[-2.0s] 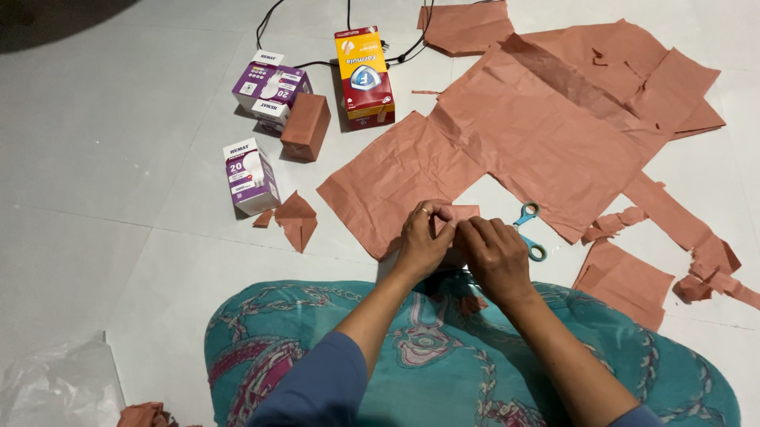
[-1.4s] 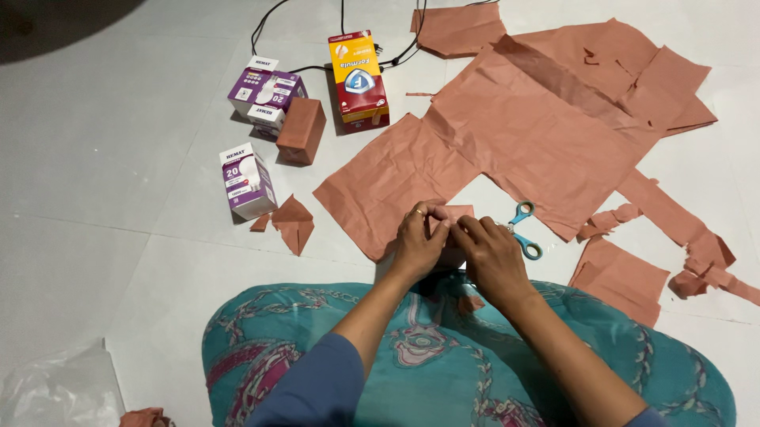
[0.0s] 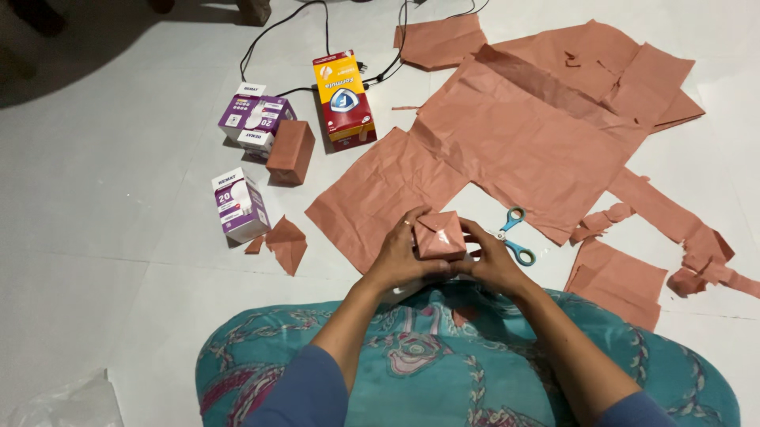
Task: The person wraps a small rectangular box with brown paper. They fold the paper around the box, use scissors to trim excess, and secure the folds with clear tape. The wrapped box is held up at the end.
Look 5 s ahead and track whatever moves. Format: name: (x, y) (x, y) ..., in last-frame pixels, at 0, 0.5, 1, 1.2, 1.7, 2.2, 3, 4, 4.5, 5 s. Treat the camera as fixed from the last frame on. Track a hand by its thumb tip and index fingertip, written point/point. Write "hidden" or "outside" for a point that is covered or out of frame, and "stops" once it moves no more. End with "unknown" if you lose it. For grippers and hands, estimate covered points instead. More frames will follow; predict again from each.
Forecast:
small box wrapped in brown paper: (438, 238) (435, 231) (432, 230) (437, 227) (458, 216) (457, 204) (449, 200) (417, 214) (419, 203) (422, 201)
left hand: (447, 268)/(427, 207) (442, 255)/(426, 208) (433, 250)/(421, 206) (444, 251)/(423, 195) (454, 245)/(434, 173) (443, 234)/(428, 176) (437, 236)/(423, 177) (396, 181)/(405, 191) (382, 181)/(405, 197) (388, 183)/(409, 199)
right hand: (448, 266)/(449, 219) (466, 253)/(436, 218) (467, 279)/(435, 234) (473, 274)/(479, 217) (452, 245)/(470, 196) (455, 237)/(470, 182) (449, 234)/(464, 176) (436, 241)/(439, 178) (430, 237)/(441, 176) (429, 236)/(437, 180)

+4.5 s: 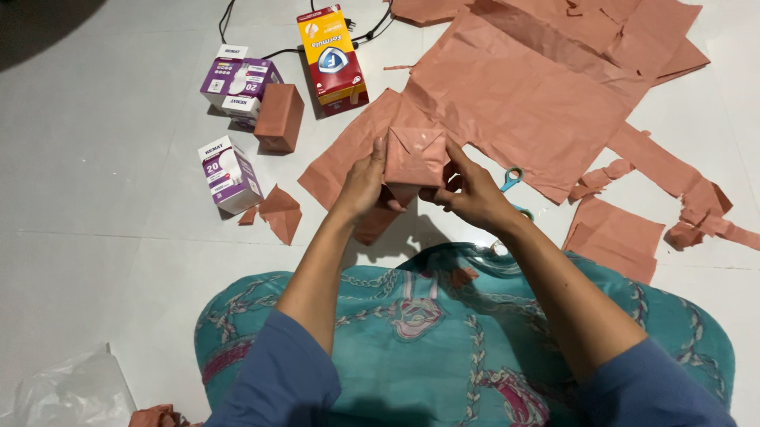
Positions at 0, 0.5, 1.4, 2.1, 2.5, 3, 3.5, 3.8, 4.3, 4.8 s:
small box wrapped in brown paper: (414, 163) (417, 160) (420, 160) (427, 154) (432, 159) (425, 159) (420, 156) (420, 161) (423, 156) (421, 145)
left hand: (374, 139)/(399, 157) (381, 140)/(403, 159) (381, 142)/(402, 170) (382, 155)/(383, 143) (375, 156)/(384, 138) (368, 155)/(384, 146) (365, 154)/(380, 144) (366, 153)/(373, 138) (378, 189)/(370, 128) (367, 178)/(366, 130)
right hand: (426, 197)/(438, 133) (425, 197)/(433, 136) (429, 195)/(438, 134) (437, 189)/(466, 119) (462, 195)/(476, 137) (460, 196)/(471, 137) (454, 191)/(464, 127) (460, 167)/(466, 126) (465, 193)/(465, 133) (457, 180)/(466, 118)

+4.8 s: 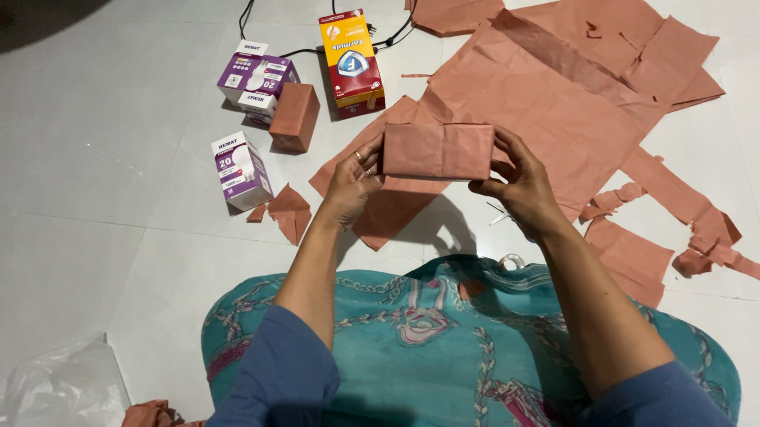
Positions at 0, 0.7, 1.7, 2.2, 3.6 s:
left hand: (382, 180)/(384, 133) (379, 182)/(385, 133) (373, 157)/(365, 143) (374, 167)/(360, 140) (379, 176)/(377, 141)

